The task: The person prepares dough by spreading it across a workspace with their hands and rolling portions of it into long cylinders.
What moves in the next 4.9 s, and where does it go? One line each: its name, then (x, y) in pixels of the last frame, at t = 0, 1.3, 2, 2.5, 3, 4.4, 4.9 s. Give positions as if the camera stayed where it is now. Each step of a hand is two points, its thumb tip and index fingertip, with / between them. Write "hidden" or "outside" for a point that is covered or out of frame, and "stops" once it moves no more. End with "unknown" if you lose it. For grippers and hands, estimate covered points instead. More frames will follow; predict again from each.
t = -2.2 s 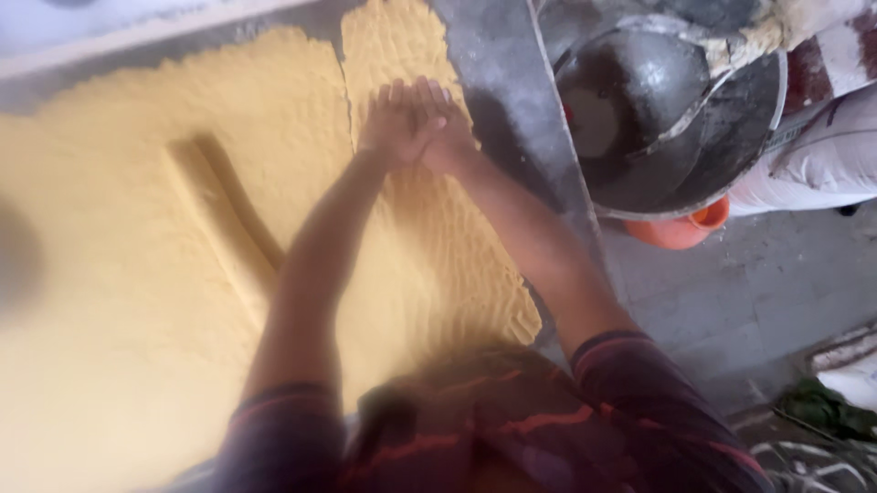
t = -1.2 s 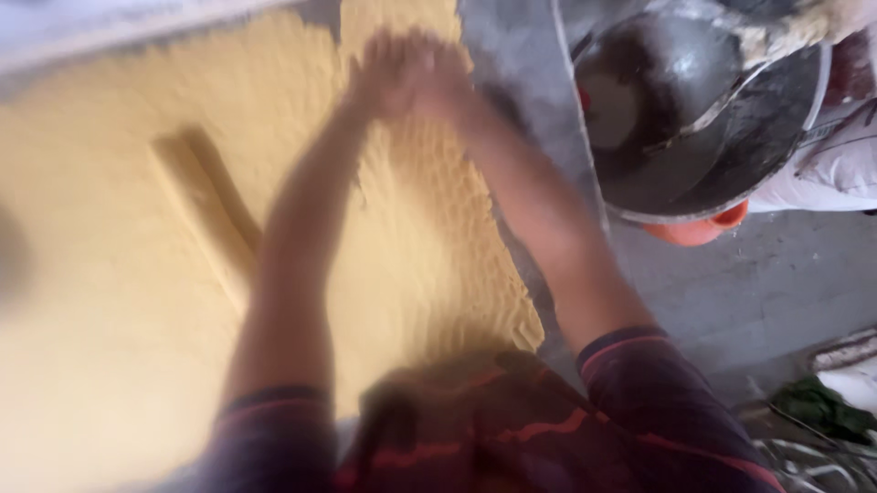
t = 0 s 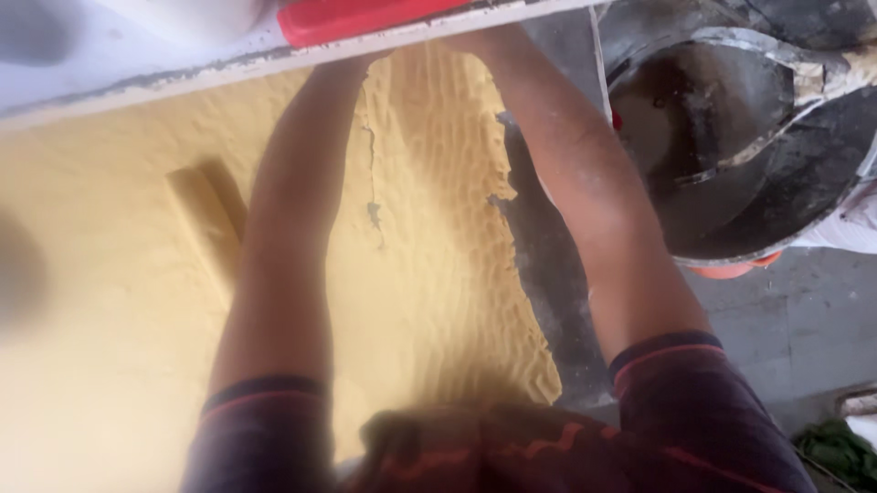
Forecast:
large sheet of yellow dough: (233, 281) (221, 293) (243, 290) (241, 289) (232, 272) (315, 304) (296, 313)
left hand: (408, 13)/(390, 9) (379, 18)/(373, 11) (408, 126)/(398, 99) (419, 157)/(403, 124) (433, 182)/(414, 147) (480, 278)/(451, 231) (433, 261)/(400, 229)
right hand: (431, 42)/(433, 20) (378, 96)/(388, 40) (400, 185)/(395, 145) (414, 207)/(409, 177) (420, 231)/(413, 196) (566, 273)/(559, 248) (563, 281)/(551, 258)

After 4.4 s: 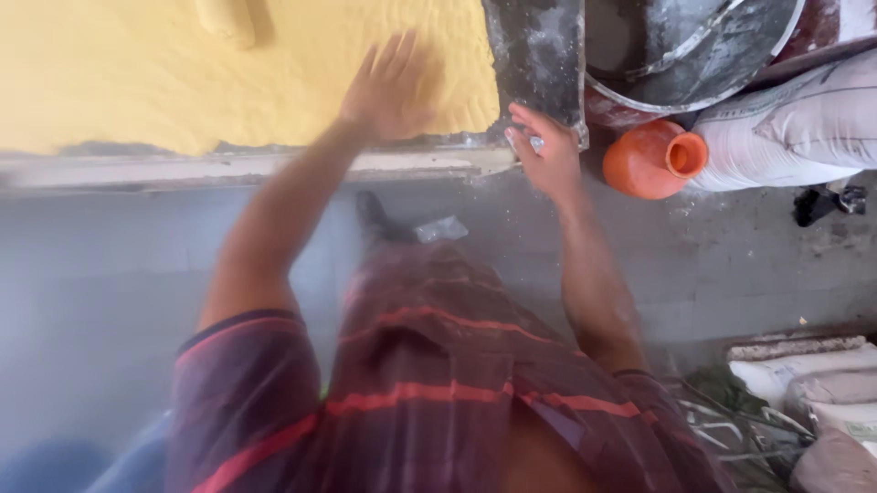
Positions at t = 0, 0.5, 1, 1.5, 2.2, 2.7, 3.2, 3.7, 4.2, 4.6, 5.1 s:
large sheet of yellow dough: (247, 71) (221, 71) (206, 65) (235, 83) (193, 3) outside outside outside outside outside outside
left hand: (427, 124)/(417, 66) (388, 83)/(365, 41) (410, 92)/(371, 30) (461, 111)/(444, 56) (479, 66)/(492, 26) (497, 52)/(493, 46) (496, 35)/(491, 5) (484, 25)/(481, 1) outside outside outside
right hand: (509, 133)/(513, 105) (502, 140)/(501, 113) (503, 132)/(503, 104) (498, 125)/(500, 89) (467, 70)/(487, 32) (467, 45)/(482, 33) (479, 17)/(490, 10) (451, 30)/(480, 8) outside outside outside

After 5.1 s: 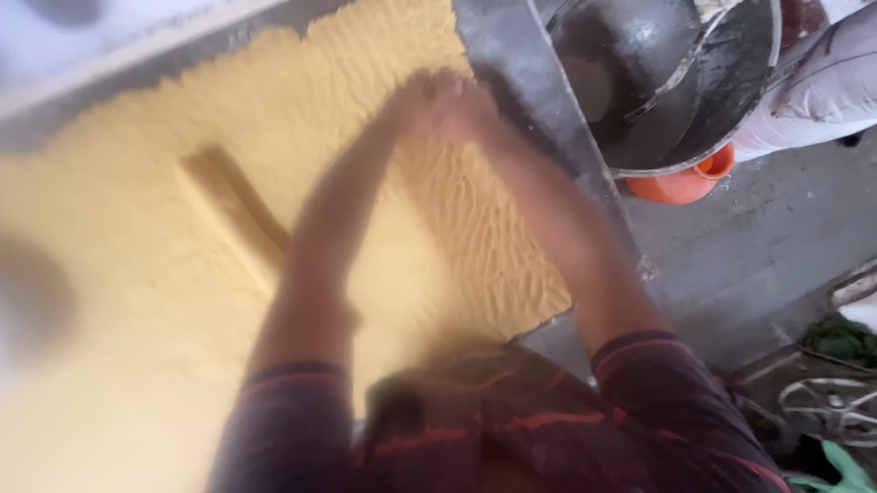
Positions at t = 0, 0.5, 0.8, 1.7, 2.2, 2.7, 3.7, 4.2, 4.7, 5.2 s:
large sheet of yellow dough: (233, 260) (242, 249) (240, 242) (241, 269) (254, 254) (242, 235) (239, 273) (248, 287) (247, 300) (226, 310)
left hand: (459, 93)/(443, 75) (464, 66)/(445, 48) (459, 37)/(447, 30) (439, 8)/outside (439, 34)/outside (419, 67)/(388, 3) (464, 126)/(450, 105) (477, 135)/(453, 88) (468, 196)/(454, 148) (465, 231)/(464, 192)
right hand: (431, 109)/(435, 82) (432, 82)/(441, 46) (433, 61)/(440, 26) (434, 30)/(435, 11) (417, 45)/outside (404, 101)/(414, 43) (442, 147)/(446, 108) (450, 135)/(455, 89) (454, 195)/(456, 154) (457, 237)/(454, 203)

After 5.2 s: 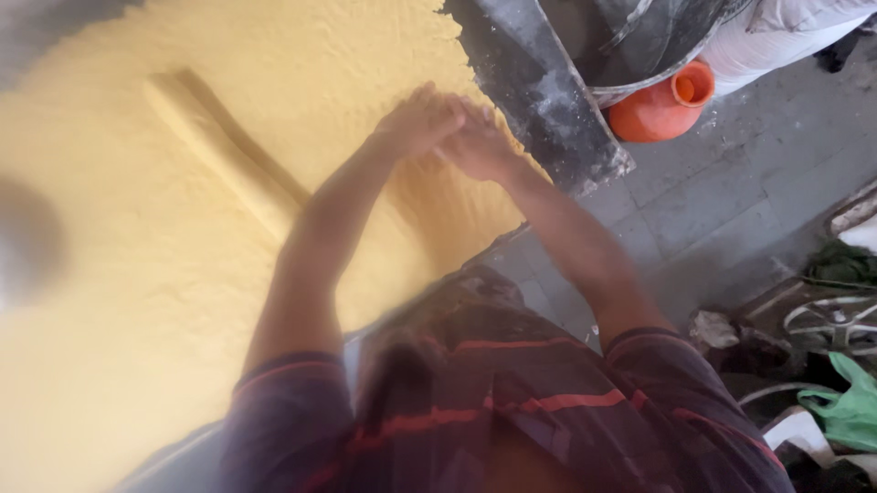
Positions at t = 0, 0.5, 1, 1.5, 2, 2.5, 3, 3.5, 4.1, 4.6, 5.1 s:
large sheet of yellow dough: (212, 212) (219, 201) (292, 218) (337, 222) (418, 149) outside outside (436, 14) (429, 55) (426, 51) (416, 39)
left hand: (451, 139)/(450, 100) (472, 140)/(453, 100) (492, 153)/(450, 106) (535, 151)/(485, 114) (535, 137)/(480, 120) (495, 159)/(435, 168) (491, 159)/(442, 168) (491, 169)/(471, 160) (493, 163)/(481, 154) (496, 158)/(483, 153) (487, 158)/(474, 151)
right hand: (444, 145)/(440, 110) (454, 161)/(461, 116) (527, 104)/(514, 85) (512, 73)/(495, 52) (431, 109)/(408, 95) (424, 136)/(403, 126) unknown

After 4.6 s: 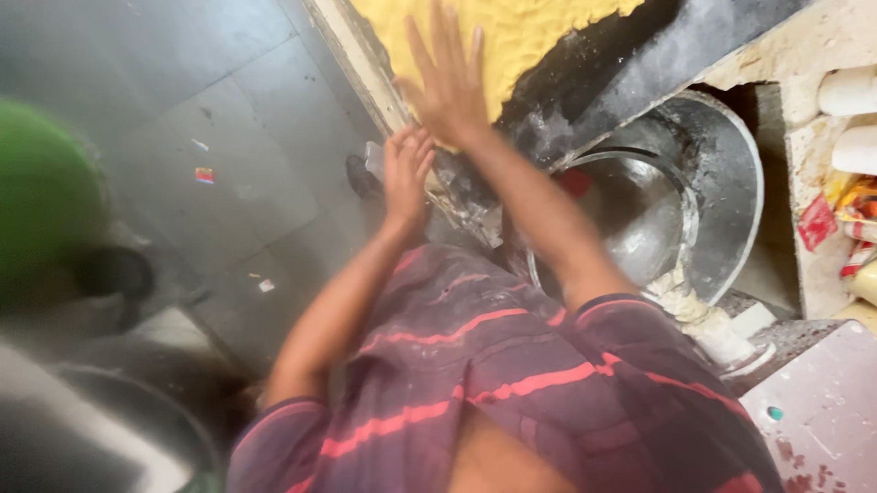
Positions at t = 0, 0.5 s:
large sheet of yellow dough: (493, 34) (504, 19)
right hand: (403, 63)/(415, 11) (360, 25)/outside

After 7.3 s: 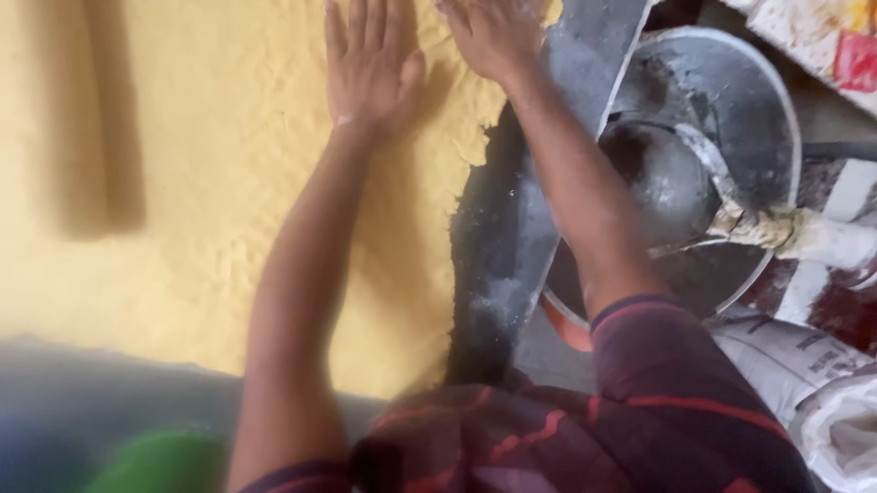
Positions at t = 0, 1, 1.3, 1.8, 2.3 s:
large sheet of yellow dough: (240, 185) (205, 197) (215, 178) (264, 174) (253, 179)
left hand: (424, 63)/outside (475, 71)/(445, 9) (459, 97)/(436, 31) (459, 138)/(427, 78) (423, 191)/(352, 144)
right hand: (446, 12)/(461, 2) (557, 167)/(499, 144) (563, 182)/(521, 164) (551, 154)/(510, 134) (347, 80)/(348, 20)

